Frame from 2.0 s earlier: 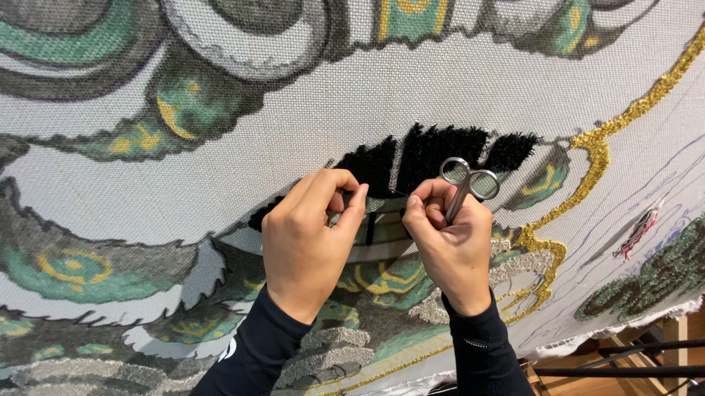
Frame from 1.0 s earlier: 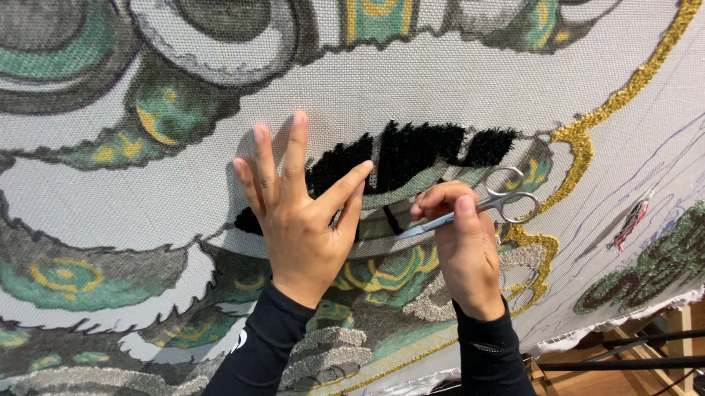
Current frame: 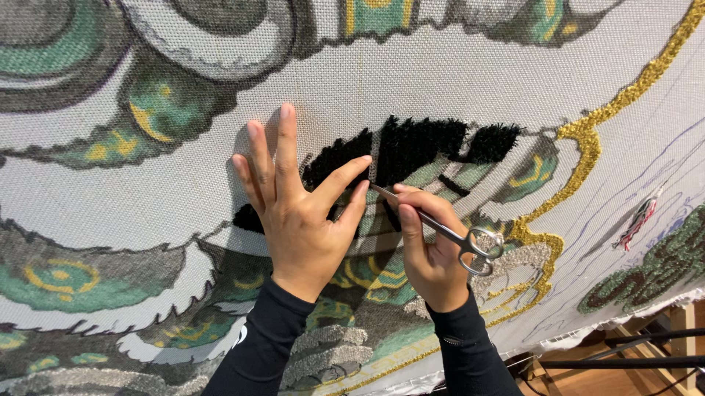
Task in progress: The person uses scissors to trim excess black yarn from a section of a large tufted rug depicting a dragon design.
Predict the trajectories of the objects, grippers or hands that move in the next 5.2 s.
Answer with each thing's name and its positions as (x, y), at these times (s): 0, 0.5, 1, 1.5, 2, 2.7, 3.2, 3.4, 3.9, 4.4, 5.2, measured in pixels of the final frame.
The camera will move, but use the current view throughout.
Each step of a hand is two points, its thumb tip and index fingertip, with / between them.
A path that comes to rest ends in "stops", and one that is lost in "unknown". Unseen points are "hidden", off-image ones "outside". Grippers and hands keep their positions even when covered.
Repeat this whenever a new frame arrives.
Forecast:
small silver scissors: (443, 229) (440, 236) (435, 239) (435, 240) (430, 239) (433, 239) (408, 190) (401, 187) (397, 187) (441, 211) (390, 186)
left hand: (364, 184)/(364, 161) (360, 183)/(364, 161) (361, 182)/(365, 161) (360, 183)/(364, 161) (360, 183)/(364, 161) (359, 184)/(363, 161) (357, 188)/(363, 164) (357, 189)/(363, 160) (355, 185)/(356, 150) stops
right hand: (404, 209)/(402, 195) (405, 209)/(407, 197) (401, 207)/(403, 199) (401, 209)/(402, 203) (396, 209)/(397, 203) (402, 210)/(405, 200) (375, 196)/(380, 188) (369, 190)/(376, 179) (369, 188)/(379, 185) (392, 212)/(398, 217) (365, 182)/(375, 173)

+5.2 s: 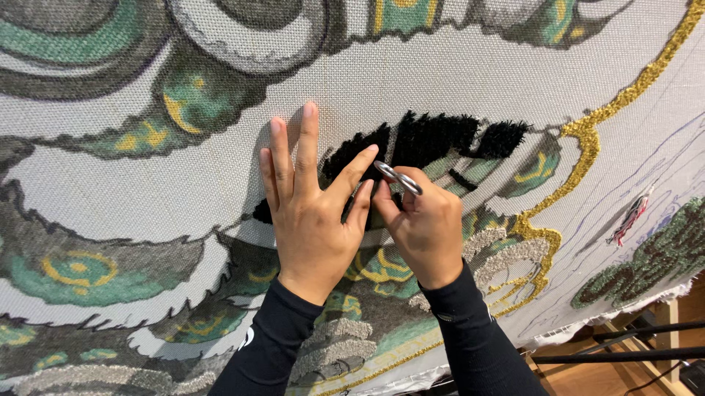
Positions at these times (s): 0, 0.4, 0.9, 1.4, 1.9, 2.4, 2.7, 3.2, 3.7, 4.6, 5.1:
small silver scissors: (404, 185) (429, 202) (432, 202) (399, 183) (452, 206) (415, 191) (407, 186) (463, 218) (427, 204) (457, 210) (481, 196)
left hand: (372, 183)/(373, 149) (372, 185)/(374, 149) (370, 185)/(372, 150) (369, 183)/(368, 148) (368, 187)/(371, 151) (369, 186)/(371, 150) (367, 186)/(369, 150) (366, 187)/(369, 152) (368, 188)/(370, 152) (364, 186)/(368, 150) (361, 213)/(315, 169)
right hand: (380, 181)/(390, 172) (393, 193)/(403, 191) (387, 201)/(401, 185) (375, 183)/(388, 175) (405, 211)/(410, 203) (385, 189)/(393, 174) (381, 182)/(392, 175) (408, 207)/(413, 200) (387, 190)/(394, 187) (421, 202)/(407, 210) (462, 201)/(441, 207)

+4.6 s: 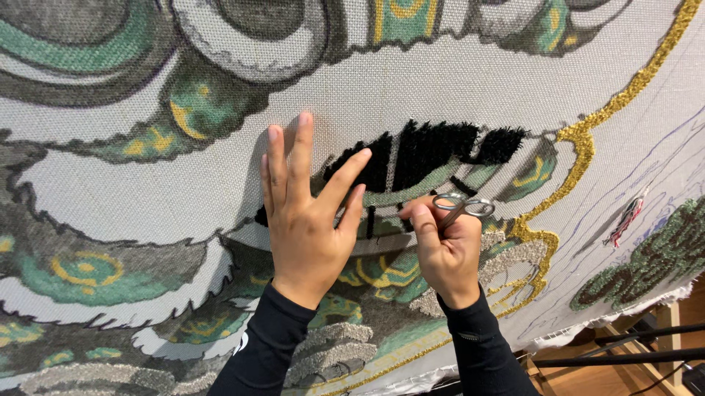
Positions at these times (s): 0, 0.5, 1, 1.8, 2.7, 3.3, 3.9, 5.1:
small silver scissors: (454, 213) (478, 200) (481, 219) (495, 213) (506, 207) (545, 192) (519, 162) (510, 164)
left hand: (361, 189)/(365, 154) (359, 215)/(314, 172) (374, 238)/(314, 189) (415, 236)/(390, 179) (448, 219)/(452, 158) (423, 192)/(396, 127) (420, 203)/(421, 136) (425, 203)/(421, 136)
right hand: (419, 205)/(405, 213) (460, 204)/(439, 210) (496, 213)/(464, 205) (479, 205)/(474, 194) (497, 201)/(493, 191) (511, 184)/(508, 174) (470, 145)/(471, 128) (465, 143)/(470, 132)

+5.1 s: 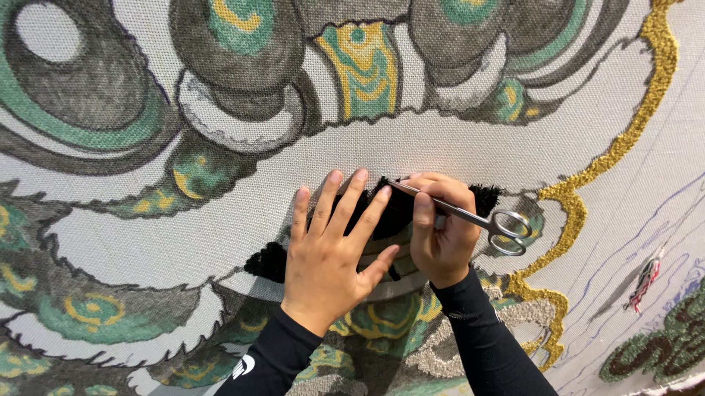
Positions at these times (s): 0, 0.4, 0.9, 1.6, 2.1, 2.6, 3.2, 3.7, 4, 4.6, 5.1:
small silver scissors: (464, 213) (459, 214) (474, 208) (459, 214) (454, 216) (459, 218) (448, 214) (457, 218) (454, 215) (458, 221) (461, 219)
left hand: (397, 248)/(386, 190) (393, 252)/(380, 193) (397, 246)/(375, 183) (391, 249)/(378, 187) (390, 248)/(377, 188) (394, 247)/(376, 188) (389, 250)/(375, 189) (390, 246)/(377, 190) (389, 246)/(375, 188) (388, 246)/(368, 186) (387, 246)/(369, 185)
right hand: (422, 196)/(427, 186) (416, 191)/(419, 187) (427, 194)/(432, 184) (415, 193)/(422, 188) (410, 194)/(417, 191) (419, 194)/(425, 189) (409, 190)/(414, 189) (415, 195)/(421, 191) (410, 192)/(417, 187) (416, 198)/(423, 193) (418, 198)/(424, 193)

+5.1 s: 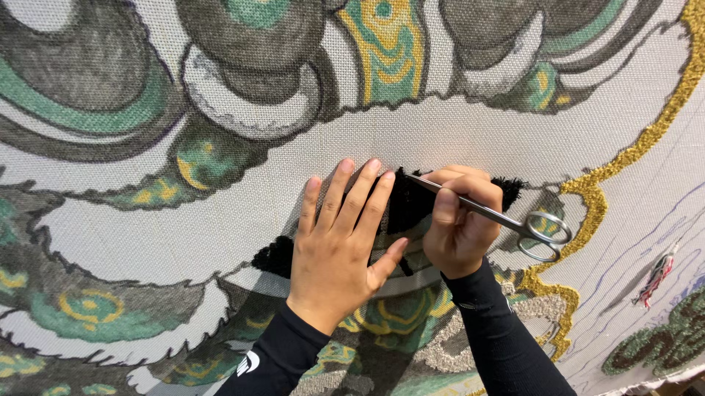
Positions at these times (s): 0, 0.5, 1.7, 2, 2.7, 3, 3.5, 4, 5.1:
small silver scissors: (491, 213) (491, 214) (493, 213) (476, 208) (483, 207) (495, 212) (485, 210) (478, 206) (471, 206)
left hand: (405, 240)/(389, 174) (406, 240)/(389, 175) (408, 242)/(401, 184) (404, 246)/(399, 186) (406, 244)/(400, 183) (409, 244)/(400, 185) (405, 244)/(396, 184) stops
right hand: (443, 189)/(451, 184) (444, 190)/(450, 185) (444, 188)/(452, 184) (430, 184)/(435, 179) (435, 182)/(439, 178) (449, 187)/(455, 180) (439, 185)/(444, 180) (430, 182)/(435, 177) (427, 183)/(430, 179)

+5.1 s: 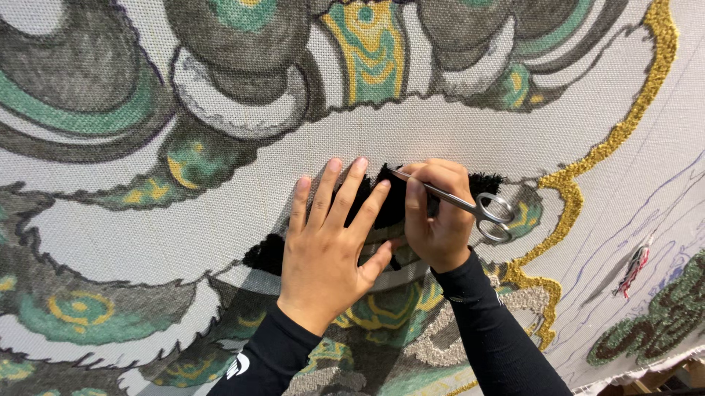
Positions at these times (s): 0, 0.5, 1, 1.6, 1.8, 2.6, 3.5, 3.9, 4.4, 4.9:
small silver scissors: (456, 201) (463, 205) (461, 203) (471, 206) (458, 205) (479, 206) (472, 208) (453, 206) (468, 206) (467, 207)
right hand: (414, 180)/(417, 176) (423, 184)/(428, 179) (417, 178)/(421, 174) (426, 183)/(433, 178) (416, 182)/(420, 179) (436, 187)/(440, 179) (425, 184)/(433, 179) (410, 180)/(412, 178) (423, 183)/(430, 178) (422, 184)/(429, 180)

